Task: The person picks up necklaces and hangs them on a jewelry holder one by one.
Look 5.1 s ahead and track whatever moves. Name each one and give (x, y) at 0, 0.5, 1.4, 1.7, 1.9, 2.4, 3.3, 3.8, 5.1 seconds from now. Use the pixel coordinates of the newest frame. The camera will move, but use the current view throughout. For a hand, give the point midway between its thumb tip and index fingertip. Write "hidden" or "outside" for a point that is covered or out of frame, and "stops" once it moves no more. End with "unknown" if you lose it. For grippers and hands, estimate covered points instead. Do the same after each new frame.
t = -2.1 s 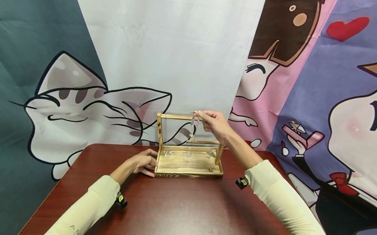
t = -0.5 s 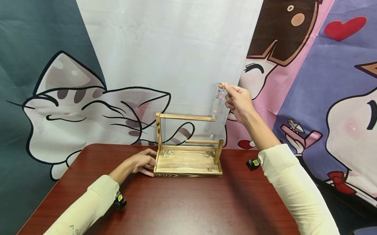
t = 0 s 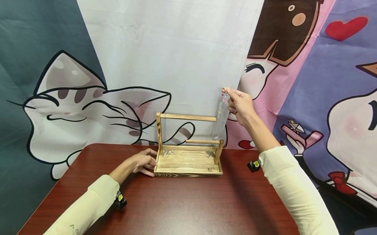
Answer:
pastel beaded necklace: (221, 110) (216, 115) (208, 118) (205, 120) (203, 120) (198, 123) (185, 130) (179, 130) (175, 130)
right hand: (224, 89) (220, 95) (211, 102) (207, 104) (205, 105) (198, 108) (183, 113) (177, 115) (173, 125)

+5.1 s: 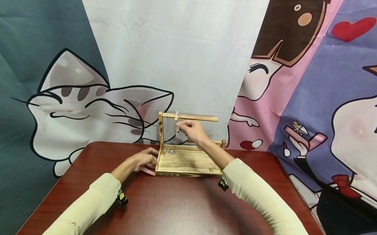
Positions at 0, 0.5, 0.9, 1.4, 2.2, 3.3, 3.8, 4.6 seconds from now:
silver chain necklace: (170, 152) (170, 152) (170, 152) (170, 152) (170, 152) (168, 154) (169, 157) (172, 160)
right hand: (175, 125) (173, 129) (171, 133) (171, 138) (171, 147) (166, 158) (171, 167) (172, 169)

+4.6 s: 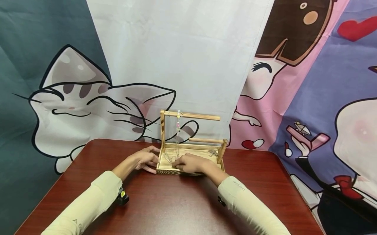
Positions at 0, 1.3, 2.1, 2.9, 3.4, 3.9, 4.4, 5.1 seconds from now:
silver chain necklace: (173, 159) (179, 159) (183, 159) (183, 159) (181, 159) (182, 159) (184, 159) (186, 159)
right hand: (173, 168) (178, 156) (187, 158) (187, 159) (184, 159) (186, 160) (183, 157) (187, 156)

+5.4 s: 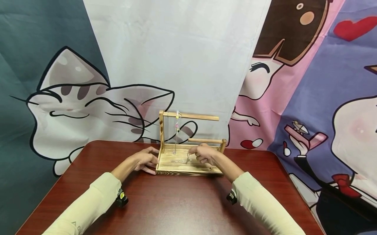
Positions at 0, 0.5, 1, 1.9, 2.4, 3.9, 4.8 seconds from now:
silver chain necklace: (187, 159) (187, 160) (188, 156) (194, 145) (199, 137) (215, 118) (220, 122)
right hand: (188, 156) (190, 154) (192, 145) (197, 130) (203, 121) (221, 98) (226, 104)

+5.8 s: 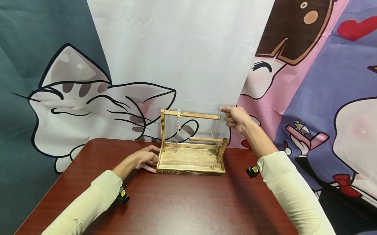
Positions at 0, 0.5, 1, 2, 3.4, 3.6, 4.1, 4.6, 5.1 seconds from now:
silver chain necklace: (214, 123) (213, 125) (208, 125) (196, 127) (183, 127) stops
right hand: (221, 109) (217, 111) (213, 111) (196, 113) (187, 112) (187, 112) (189, 114) (192, 118) (193, 126)

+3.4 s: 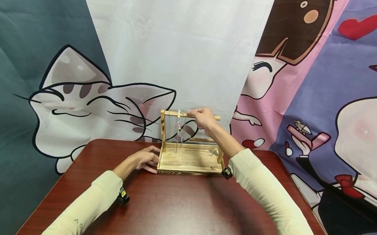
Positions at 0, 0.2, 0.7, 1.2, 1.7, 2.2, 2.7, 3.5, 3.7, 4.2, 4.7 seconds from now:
right hand: (187, 112) (187, 113) (189, 114) (192, 119) (194, 127) (193, 135) (197, 144) (202, 157) (202, 160) (208, 170) (210, 174)

